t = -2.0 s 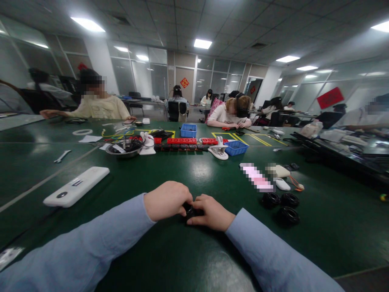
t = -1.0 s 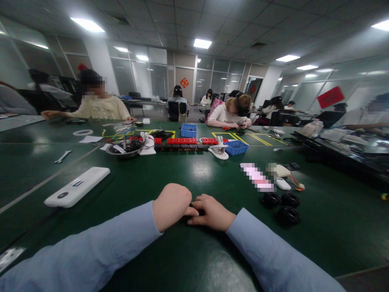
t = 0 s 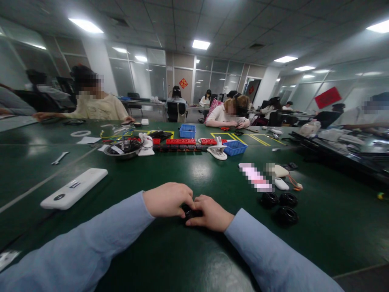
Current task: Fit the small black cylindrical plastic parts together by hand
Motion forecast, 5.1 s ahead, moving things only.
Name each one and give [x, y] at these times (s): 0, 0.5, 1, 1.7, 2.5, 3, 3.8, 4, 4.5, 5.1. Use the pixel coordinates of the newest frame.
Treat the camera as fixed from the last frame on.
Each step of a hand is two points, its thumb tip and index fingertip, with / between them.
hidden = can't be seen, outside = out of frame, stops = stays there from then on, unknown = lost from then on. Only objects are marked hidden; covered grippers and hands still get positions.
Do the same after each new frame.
left hand: [184, 218]/[195, 213] [184, 217]/[193, 212] [186, 217]/[191, 211] [188, 218]/[190, 208] [201, 198]/[177, 199] [182, 217]/[194, 209] [184, 215]/[194, 209] [184, 215]/[193, 209] [188, 215]/[187, 207] [197, 196]/[178, 195]

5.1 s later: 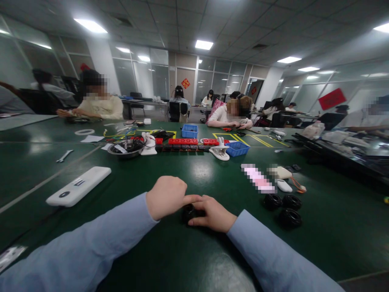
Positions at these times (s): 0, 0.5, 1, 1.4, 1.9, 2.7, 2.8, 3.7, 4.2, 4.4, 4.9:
left hand: [200, 197]/[181, 195] [183, 214]/[194, 207] [187, 216]/[195, 207] [186, 218]/[191, 207] [188, 217]/[191, 210] [192, 218]/[185, 208] [193, 217]/[183, 207] [187, 215]/[197, 205] stops

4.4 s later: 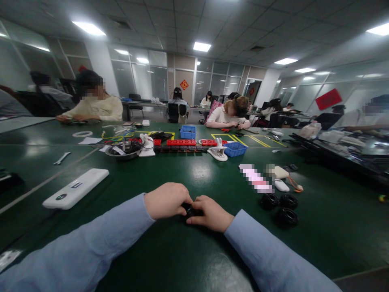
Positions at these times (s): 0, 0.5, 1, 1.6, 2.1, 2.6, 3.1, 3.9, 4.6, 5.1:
left hand: [185, 214]/[193, 208] [185, 214]/[192, 208] [185, 214]/[192, 207] [194, 212]/[181, 206] [193, 208]/[186, 195] [183, 217]/[194, 211] [183, 220]/[194, 212] [184, 220]/[192, 212] [190, 219]/[185, 210] [198, 201]/[175, 202]

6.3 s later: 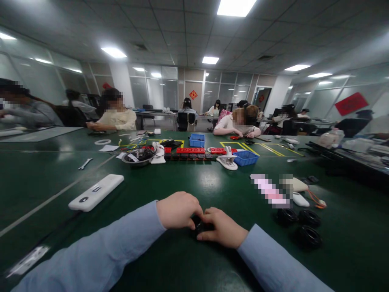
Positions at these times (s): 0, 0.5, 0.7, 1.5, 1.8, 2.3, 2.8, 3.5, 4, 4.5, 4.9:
left hand: [194, 230]/[204, 222] [194, 230]/[205, 223] [194, 231]/[204, 223] [198, 231]/[195, 223] [200, 230]/[193, 222] [211, 220]/[189, 218] [207, 218]/[206, 211] [194, 229]/[206, 222] stops

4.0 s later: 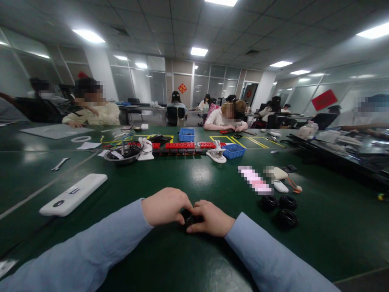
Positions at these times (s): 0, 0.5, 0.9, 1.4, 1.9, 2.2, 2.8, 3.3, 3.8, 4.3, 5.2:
black cylindrical plastic assembly: [188, 219] [189, 219] [189, 218] [189, 219] [189, 217] [188, 221] [186, 209] [186, 206] [185, 204] [187, 205] [186, 211]
left hand: [183, 223]/[193, 215] [183, 223]/[194, 216] [184, 223]/[194, 217] [184, 224]/[191, 215] [192, 221]/[180, 214] [199, 209]/[174, 212] [181, 207]/[186, 193] [180, 212]/[189, 200] [184, 207]/[189, 202] [183, 210]/[191, 203] [183, 216]/[190, 207]
right hand: [187, 234]/[185, 220] [187, 234]/[185, 220] [187, 234]/[185, 220] [187, 234]/[187, 221] [186, 234]/[190, 225] [184, 229]/[188, 220] [184, 218]/[187, 212] [185, 218]/[187, 212] [184, 216]/[185, 208] [185, 217]/[186, 210] [184, 222]/[188, 218]

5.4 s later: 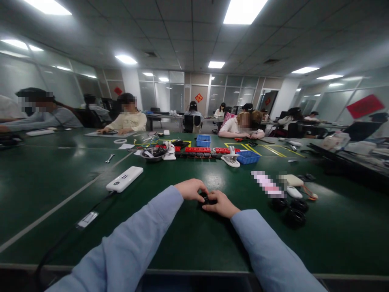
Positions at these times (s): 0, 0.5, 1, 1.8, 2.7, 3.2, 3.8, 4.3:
left hand: [203, 202]/[209, 195] [205, 202]/[206, 194] [214, 188]/[197, 190] [206, 194]/[208, 189] [203, 205]/[209, 197] [202, 206]/[208, 200] [207, 204]/[199, 198] [204, 185]/[192, 192]

